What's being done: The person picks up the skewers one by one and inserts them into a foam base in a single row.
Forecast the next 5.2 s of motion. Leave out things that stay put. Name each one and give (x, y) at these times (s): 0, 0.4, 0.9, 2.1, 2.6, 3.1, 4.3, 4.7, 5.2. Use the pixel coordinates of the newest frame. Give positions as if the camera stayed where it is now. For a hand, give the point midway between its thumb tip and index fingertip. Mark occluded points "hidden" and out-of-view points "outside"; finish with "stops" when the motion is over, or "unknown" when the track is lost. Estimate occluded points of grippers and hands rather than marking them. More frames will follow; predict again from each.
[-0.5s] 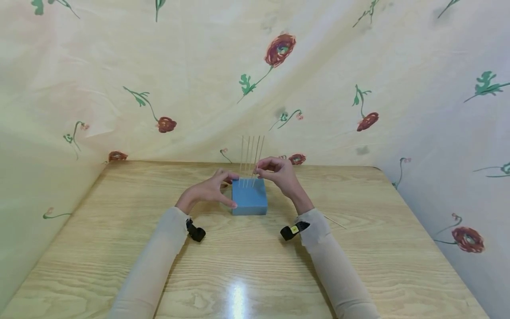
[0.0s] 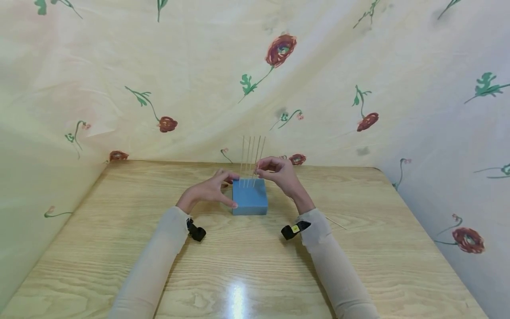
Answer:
right hand: (265, 170) (267, 172) (273, 175) (319, 202) (323, 211) (324, 209) (329, 208) stops

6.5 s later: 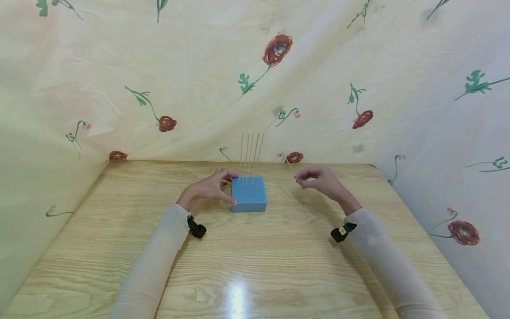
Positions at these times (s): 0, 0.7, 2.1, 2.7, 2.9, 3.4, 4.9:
thin wooden skewer: (293, 172) (283, 154) (266, 151) (263, 154) stops
right hand: (306, 180) (291, 166) (270, 163) (268, 165) stops

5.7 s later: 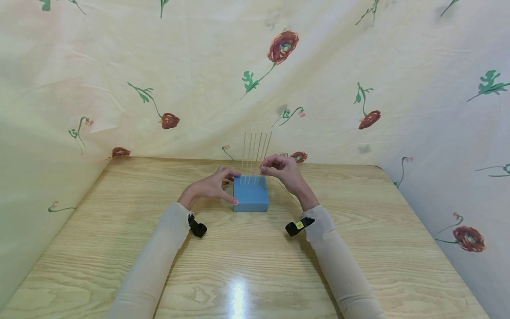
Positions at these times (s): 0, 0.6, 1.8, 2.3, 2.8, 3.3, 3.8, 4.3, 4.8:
right hand: (270, 168) (270, 169) (271, 168) (280, 173) (293, 183) (305, 196) (304, 203) stops

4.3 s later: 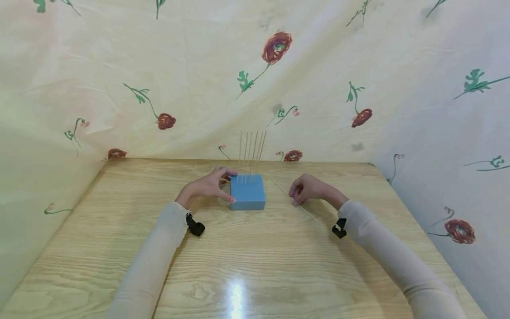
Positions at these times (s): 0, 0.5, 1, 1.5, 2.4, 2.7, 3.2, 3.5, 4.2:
thin wooden skewer: (294, 199) (295, 199) (296, 200) (296, 200) (293, 191) (289, 181) (280, 167) (278, 160) (273, 151)
right hand: (300, 200) (303, 201) (304, 201) (305, 201) (304, 191) (300, 183) (293, 176) (288, 170) (279, 163)

